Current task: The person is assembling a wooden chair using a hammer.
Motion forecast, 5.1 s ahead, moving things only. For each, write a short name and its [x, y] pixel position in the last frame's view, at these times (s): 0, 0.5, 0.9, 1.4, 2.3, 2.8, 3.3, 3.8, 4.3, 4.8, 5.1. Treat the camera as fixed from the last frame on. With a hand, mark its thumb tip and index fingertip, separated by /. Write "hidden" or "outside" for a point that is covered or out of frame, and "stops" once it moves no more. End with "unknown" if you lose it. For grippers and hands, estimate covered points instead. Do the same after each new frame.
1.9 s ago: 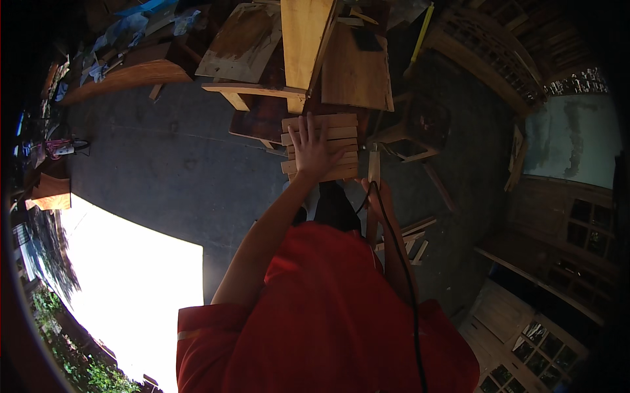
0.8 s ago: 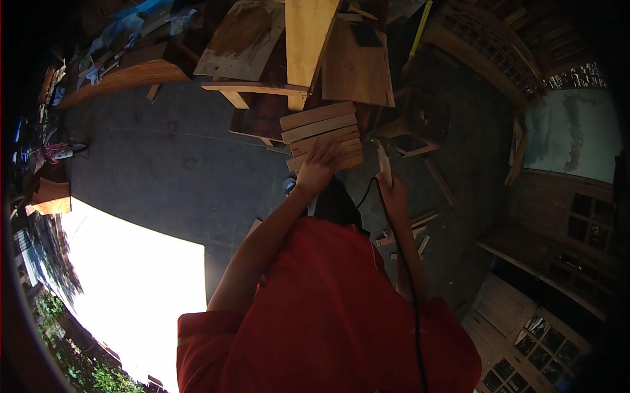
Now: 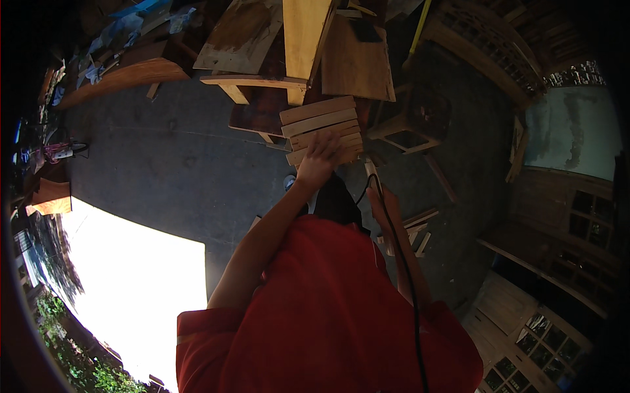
slatted wooden panel: [321, 132] [321, 131] [323, 132] [322, 133] [325, 132] [326, 150] [365, 161] [382, 124] [349, 132] [320, 145] [321, 140]
claw hammer with wooden handle: [375, 185] [375, 154] [369, 137] [363, 123] [369, 138] [402, 158] [409, 165] [417, 168] [401, 167] [392, 167] [378, 163]
left hand: [332, 162]/[343, 146] [332, 161]/[342, 145] [334, 161]/[340, 137] [334, 163]/[338, 137] [332, 163]/[336, 134] [328, 183]/[346, 164] [352, 183]/[366, 180] [347, 141]/[354, 143] [330, 136]/[328, 129] [300, 142]/[295, 141] [306, 138]/[299, 142]
right hand: [369, 189]/[373, 192] [369, 160]/[371, 164] [364, 138]/[368, 139] [358, 126]/[361, 132] [364, 142]/[364, 150] [393, 157]/[392, 159] [400, 165]/[401, 165] [404, 165]/[405, 167] [387, 164]/[388, 168] [384, 166]/[384, 175] [372, 163]/[372, 170]

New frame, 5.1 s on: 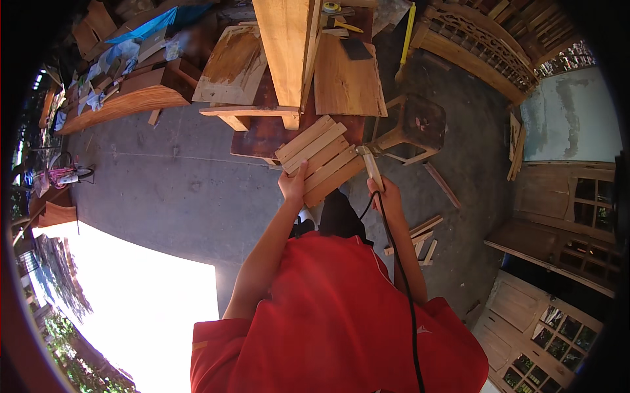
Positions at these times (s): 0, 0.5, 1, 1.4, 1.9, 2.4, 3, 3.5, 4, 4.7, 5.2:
claw hammer with wooden handle: [376, 179] [378, 176] [367, 165] [365, 157] [352, 157] [360, 155] [350, 146] [360, 152] [347, 145] [371, 144] [380, 184]
right hand: [370, 179]/[370, 186] [369, 177]/[373, 180] [361, 167]/[368, 171] [355, 157]/[360, 160] [342, 160]/[349, 161] [350, 156]/[355, 157] [341, 144]/[348, 146] [349, 154]/[352, 153] [339, 142]/[343, 146] [363, 146]/[363, 157] [372, 187]/[376, 189]

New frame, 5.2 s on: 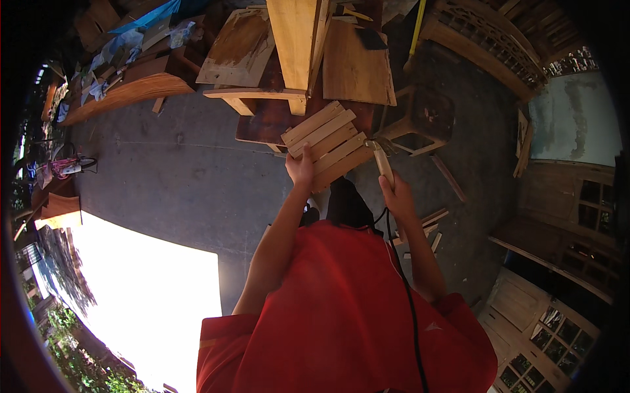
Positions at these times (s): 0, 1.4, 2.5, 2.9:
slatted wooden panel: [327, 145] [341, 104] [336, 107] [336, 107]
claw hammer with wooden handle: [387, 174] [407, 133] [354, 70] [354, 70]
left hand: [306, 144]/[299, 146] [322, 103]/[318, 103] [316, 172]/[310, 171] [310, 212]/[306, 213]
right hand: [380, 177]/[383, 179] [404, 131]/[402, 133] outside outside

